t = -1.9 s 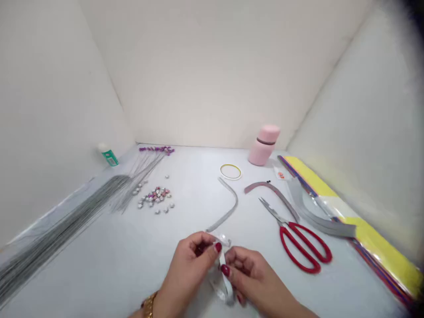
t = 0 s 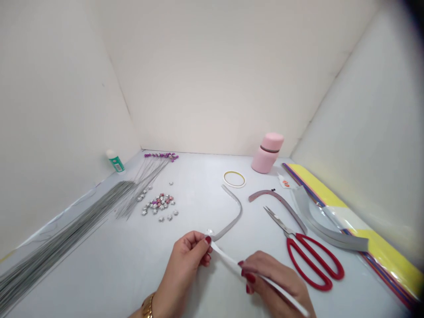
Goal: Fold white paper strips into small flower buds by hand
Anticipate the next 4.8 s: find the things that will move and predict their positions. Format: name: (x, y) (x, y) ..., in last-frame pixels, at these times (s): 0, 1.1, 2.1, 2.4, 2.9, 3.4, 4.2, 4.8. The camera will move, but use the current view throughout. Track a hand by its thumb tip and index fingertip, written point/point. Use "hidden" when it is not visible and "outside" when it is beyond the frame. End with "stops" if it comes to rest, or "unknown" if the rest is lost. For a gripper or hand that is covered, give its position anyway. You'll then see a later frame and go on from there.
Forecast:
white paper strip: (229, 260) (225, 265) (230, 264) (231, 265) (237, 284) (240, 266) (237, 275) (236, 271)
left hand: (212, 236)/(210, 250) (220, 249)/(218, 260) (226, 263)/(226, 277) (225, 266)/(226, 279) (226, 273)/(231, 284) (232, 279)/(229, 301) (233, 279)/(238, 295) (232, 278)/(242, 301)
right hand: (248, 274)/(238, 269) (227, 269)/(232, 281) (229, 263)/(228, 260) (230, 264)/(232, 264) (238, 257)/(239, 263) (252, 236)/(242, 240) (233, 255)/(240, 272) (237, 253)/(241, 275)

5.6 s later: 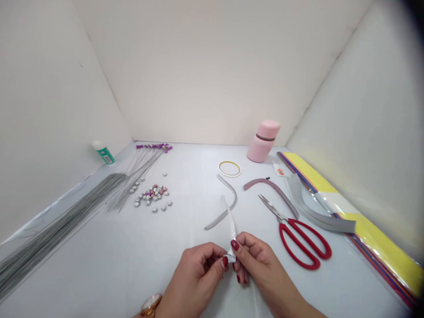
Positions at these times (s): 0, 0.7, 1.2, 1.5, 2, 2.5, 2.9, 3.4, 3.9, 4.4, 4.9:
white paper strip: (231, 253) (231, 258) (233, 260) (230, 255) (228, 258) (232, 255) (232, 252) (231, 254) (226, 238) (207, 234) (207, 235)
left hand: (228, 258)/(239, 272) (227, 261)/(234, 274) (234, 264)/(232, 269) (233, 259)/(230, 261) (227, 264)/(228, 262) (226, 259)/(227, 268) (223, 266)/(234, 275) (227, 262)/(228, 256) (223, 254)/(227, 262) (199, 256)/(203, 260) (199, 250)/(203, 258)
right hand: (234, 237)/(236, 257) (232, 248)/(236, 265) (233, 248)/(238, 264) (231, 243)/(235, 255) (230, 246)/(234, 256) (233, 247)/(238, 261) (233, 240)/(237, 254) (234, 247)/(237, 259) (225, 243)/(226, 259) (202, 237)/(206, 246) (204, 236)/(210, 248)

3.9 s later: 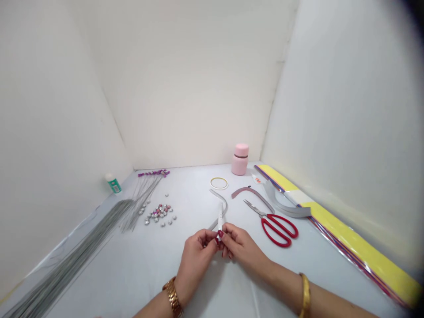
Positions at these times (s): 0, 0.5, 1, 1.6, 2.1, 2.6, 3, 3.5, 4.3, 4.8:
white paper strip: (220, 228) (207, 230) (208, 232) (206, 233) (206, 236) (206, 233) (205, 234) (206, 235) (199, 233) (201, 238)
left hand: (219, 239)/(223, 244) (203, 248)/(207, 250) (203, 245)/(207, 251) (201, 247)/(204, 250) (205, 245)/(201, 244) (204, 241)/(203, 243) (202, 242)/(202, 241) (203, 245)/(207, 253) (196, 243)/(201, 236) (193, 241)/(198, 235)
right hand: (219, 230)/(223, 243) (204, 232)/(208, 240) (205, 232)/(210, 241) (205, 233)/(209, 240) (205, 231)/(209, 238) (208, 228)/(208, 238) (204, 239)/(207, 246) (206, 231)/(207, 241) (205, 236)/(206, 245) (207, 239)/(205, 245)

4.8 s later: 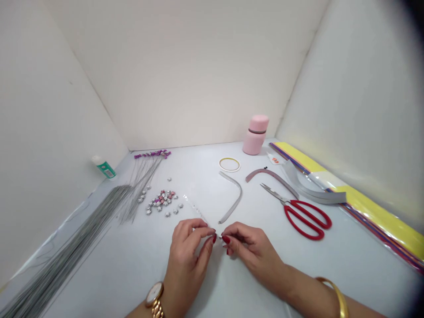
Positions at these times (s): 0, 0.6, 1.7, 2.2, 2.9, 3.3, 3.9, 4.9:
white paper strip: (217, 235) (220, 232) (217, 248) (218, 243) (218, 245) (218, 245) (220, 244) (223, 244)
left hand: (207, 238)/(214, 232) (221, 243)/(223, 245) (214, 233)/(216, 238) (215, 232)/(216, 238) (215, 232)/(215, 241) (215, 233)/(215, 241) (217, 238)/(217, 238) (215, 243)/(221, 232)
right hand: (226, 237)/(223, 243) (225, 237)/(223, 242) (218, 243)/(222, 249) (219, 240)/(221, 249) (218, 244)/(221, 253) (218, 243)/(220, 254) (219, 240)/(224, 252) (222, 237)/(217, 243)

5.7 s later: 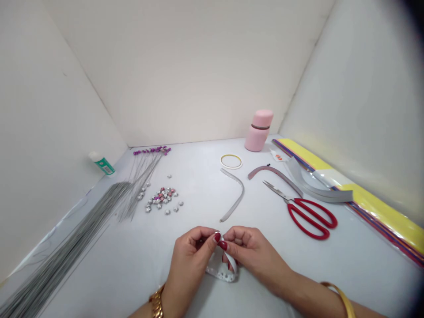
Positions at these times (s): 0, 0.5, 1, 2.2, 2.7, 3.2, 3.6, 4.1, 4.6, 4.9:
right hand: (222, 240)/(223, 252) (225, 231)/(217, 241) (223, 235)/(222, 249) (226, 230)/(221, 240) (221, 240)/(222, 248) (220, 240)/(223, 251) (224, 232)/(222, 249) (225, 233)/(221, 246) (222, 237)/(218, 241) (222, 236)/(221, 244)

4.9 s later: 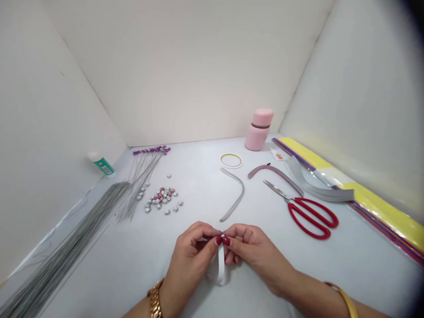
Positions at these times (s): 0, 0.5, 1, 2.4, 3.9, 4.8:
white paper strip: (221, 251) (229, 248) (221, 239) (228, 248) (225, 252) (220, 236)
left hand: (220, 237)/(223, 240) (221, 239)/(227, 240) (219, 235)/(220, 233) (220, 240)/(222, 233) (219, 243)/(230, 238) (217, 232)/(218, 233)

